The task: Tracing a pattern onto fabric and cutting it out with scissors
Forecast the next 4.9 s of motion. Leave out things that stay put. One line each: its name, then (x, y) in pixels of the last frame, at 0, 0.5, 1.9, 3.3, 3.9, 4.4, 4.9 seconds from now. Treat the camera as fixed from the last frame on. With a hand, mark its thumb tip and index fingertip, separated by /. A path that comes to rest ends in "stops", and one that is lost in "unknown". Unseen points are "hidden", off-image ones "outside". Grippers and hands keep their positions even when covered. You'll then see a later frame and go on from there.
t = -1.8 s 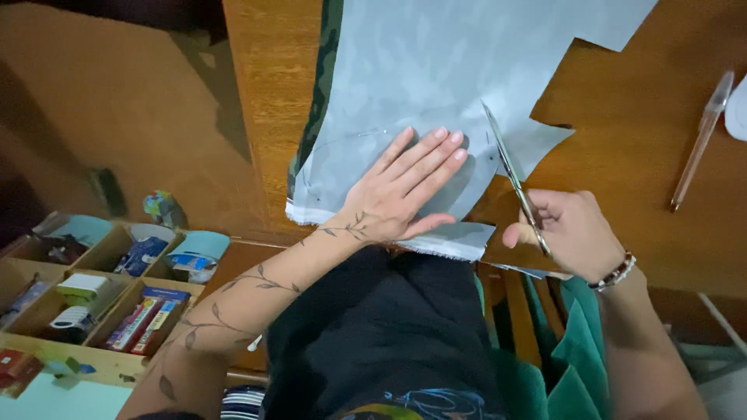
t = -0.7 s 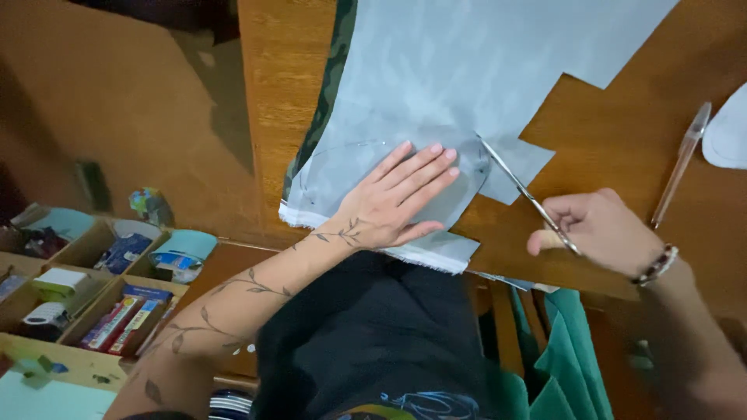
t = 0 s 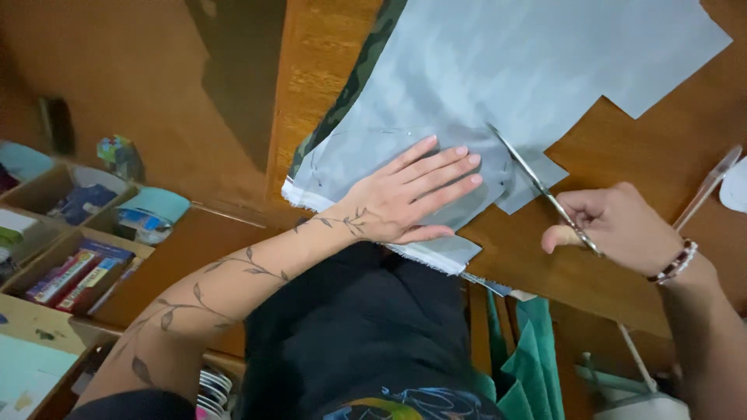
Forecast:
metal scissors: (547, 195) (560, 188) (557, 179) (535, 160) (518, 160) (522, 167) (506, 167)
large grey and camouflage fabric sheet: (514, 64) (514, 64) (514, 64) (514, 64) (514, 64) (478, 63) (463, 63)
pinned oval grey fabric piece: (373, 157) (373, 157) (373, 157) (373, 157) (373, 157) (409, 197) (402, 199)
left hand: (457, 236)/(478, 178) (455, 208)/(463, 168) (389, 208)/(442, 88) (399, 218)/(437, 93) (394, 215)/(436, 94) (339, 191)/(352, 160) (322, 189)/(365, 146)
right hand: (535, 243)/(585, 235) (561, 241)/(620, 210) (572, 230)/(624, 172) (550, 207)/(601, 164) (539, 206)/(590, 154) (545, 218)/(588, 150) (532, 224)/(565, 158)

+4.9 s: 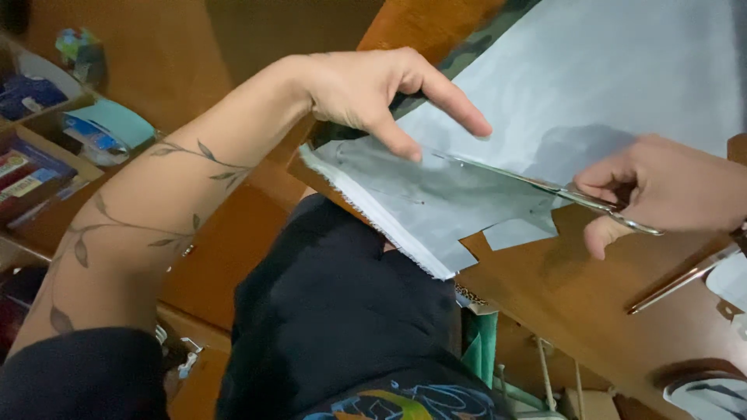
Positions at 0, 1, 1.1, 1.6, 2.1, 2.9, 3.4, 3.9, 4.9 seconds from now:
metal scissors: (566, 192) (556, 193) (552, 192) (545, 184) (527, 176) (524, 173) (516, 177) (507, 179) (540, 199)
large grey and camouflage fabric sheet: (607, 82) (600, 85) (598, 85) (594, 81) (595, 79) (594, 73) (600, 66) (605, 68) (690, 86)
pinned oval grey fabric piece: (434, 192) (432, 195) (431, 196) (430, 191) (432, 184) (431, 177) (425, 183) (424, 187) (448, 200)
left hand: (419, 166)/(482, 135) (431, 85)/(489, 138) (436, 78)/(492, 138) (436, 67)/(490, 137) (441, 65)/(498, 128) (392, 149)/(450, 120) (396, 169)/(458, 130) (396, 174)/(460, 135) (436, 199)/(547, 106)
right hand: (575, 253)/(631, 200) (567, 258)/(623, 204) (559, 253)/(616, 197) (559, 241)/(615, 202) (536, 239)/(598, 184) (531, 231)/(593, 184) (524, 241)/(583, 187) (523, 244)/(579, 191) (543, 258)/(605, 226)

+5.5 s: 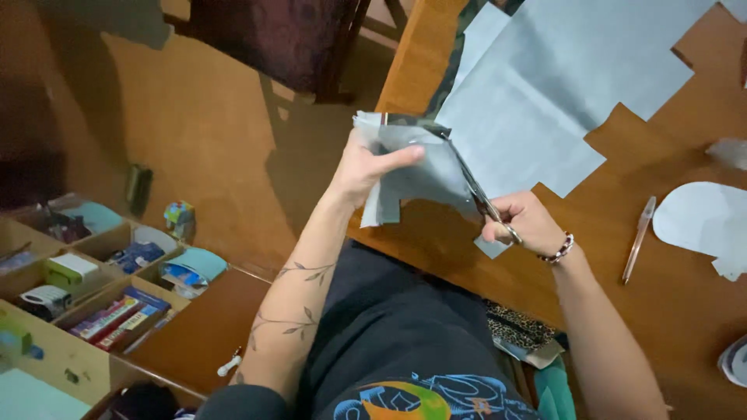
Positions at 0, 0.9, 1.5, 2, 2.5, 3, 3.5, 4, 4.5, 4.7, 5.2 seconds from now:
metal scissors: (476, 190) (481, 192) (493, 224) (502, 239) (513, 266) (517, 287) (424, 251) (495, 294) (564, 371) (576, 381) (581, 390)
large grey and camouflage fabric sheet: (566, 82) (588, 51) (579, 88) (578, 95) (565, 112) (563, 132) (530, 132) stops
pinned oval grey fabric piece: (420, 173) (424, 180) (425, 225) (446, 246) (447, 270) (447, 289) (370, 239) (425, 280) (550, 365) (561, 389) (558, 408)
left hand: (430, 154)/(419, 131) (445, 140)/(431, 135) (464, 179)/(445, 170) (491, 208)/(468, 200) (492, 245)/(472, 228) (490, 259)/(467, 258) (398, 216)/(383, 201) (460, 287)/(450, 257) (604, 398)/(568, 357) outside/(579, 369) outside/(591, 402)
right hand: (478, 235)/(491, 234) (468, 252)/(485, 235) (475, 291)/(501, 274) (481, 310)/(504, 289) (492, 329)/(528, 319) (500, 344)/(550, 329) (419, 322)/(411, 306) (478, 388)/(477, 306) outside/(535, 387) outside/(553, 404) outside

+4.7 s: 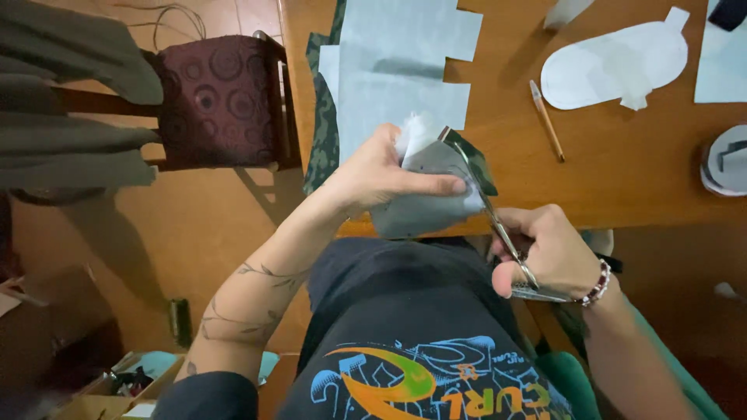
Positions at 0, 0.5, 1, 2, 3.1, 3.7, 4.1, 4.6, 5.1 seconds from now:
metal scissors: (493, 216) (491, 216) (500, 228) (487, 241) (482, 243) (480, 250) (488, 255) (476, 226) (444, 189)
pinned oval grey fabric piece: (426, 195) (416, 200) (410, 211) (413, 219) (410, 222) (414, 246) (411, 253) (388, 200) (375, 109)
left hand: (474, 189)/(440, 180) (452, 192)/(441, 186) (444, 209)/(429, 200) (442, 230)/(422, 224) (409, 223)/(386, 228) (415, 247)/(401, 241) (409, 253)/(391, 246) (385, 186)/(374, 114) (350, 147)/(393, 142)
right hand: (493, 292)/(499, 252) (504, 285)/(522, 260) (504, 293)/(546, 263) (493, 315)/(536, 275) (498, 316)/(524, 284) (493, 320)/(531, 280) (505, 322)/(544, 283) (476, 284)/(527, 256) (425, 245)/(457, 249)

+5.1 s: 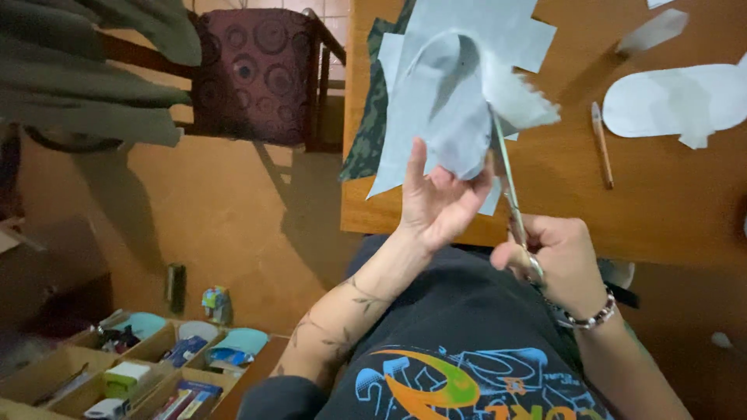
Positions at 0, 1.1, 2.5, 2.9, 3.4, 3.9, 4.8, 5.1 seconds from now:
metal scissors: (512, 201) (534, 226) (550, 252) (558, 252) (549, 250) (545, 252) (528, 245) (524, 247)
pinned oval grey fabric piece: (453, 107) (485, 158) (483, 175) (495, 191) (484, 186) (458, 146) (459, 158) (457, 157)
left hand: (419, 142)/(462, 144) (478, 185)/(483, 173) (477, 207)/(475, 172) (484, 220)/(488, 207) (473, 220)/(482, 191) (440, 172)/(447, 142) (425, 186)/(439, 158) (429, 189)/(436, 161)
right hand: (483, 254)/(513, 263) (498, 290)/(522, 280) (537, 327)/(550, 318) (563, 331)/(568, 316) (539, 325)/(576, 317) (538, 333)/(556, 317) (496, 306)/(528, 311) (495, 314)/(529, 311)

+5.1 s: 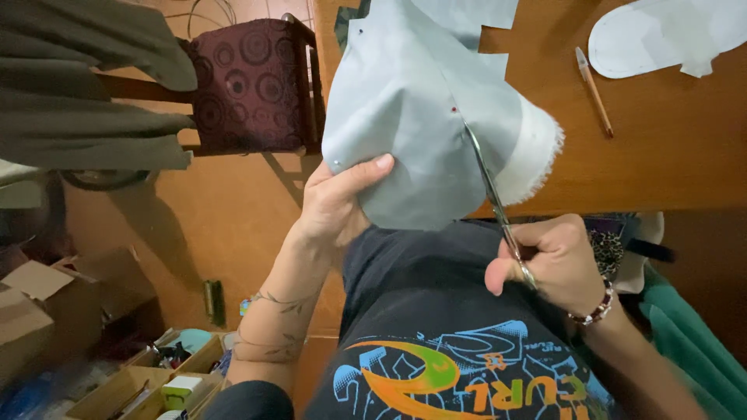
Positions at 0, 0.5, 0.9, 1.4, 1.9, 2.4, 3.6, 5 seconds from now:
metal scissors: (498, 208) (495, 203) (497, 203) (499, 209) (502, 204) (497, 202) (495, 195) (508, 196)
pinned oval grey fabric piece: (406, 126) (426, 134) (421, 132) (398, 107) (428, 119) (411, 118) (424, 128) (441, 141)
left hand: (383, 163)/(387, 134) (402, 179)/(410, 157) (399, 177)/(410, 158) (360, 134)/(373, 104) (407, 151)/(405, 120) (394, 147)/(385, 115) (431, 133)/(425, 128) (444, 157)/(440, 134)
right hand: (476, 280)/(514, 272) (468, 274)/(498, 268) (463, 260)/(497, 267) (474, 283)/(504, 274) (480, 280)/(499, 259) (467, 267)/(501, 266) (473, 250)/(497, 246) (494, 280)/(500, 250)

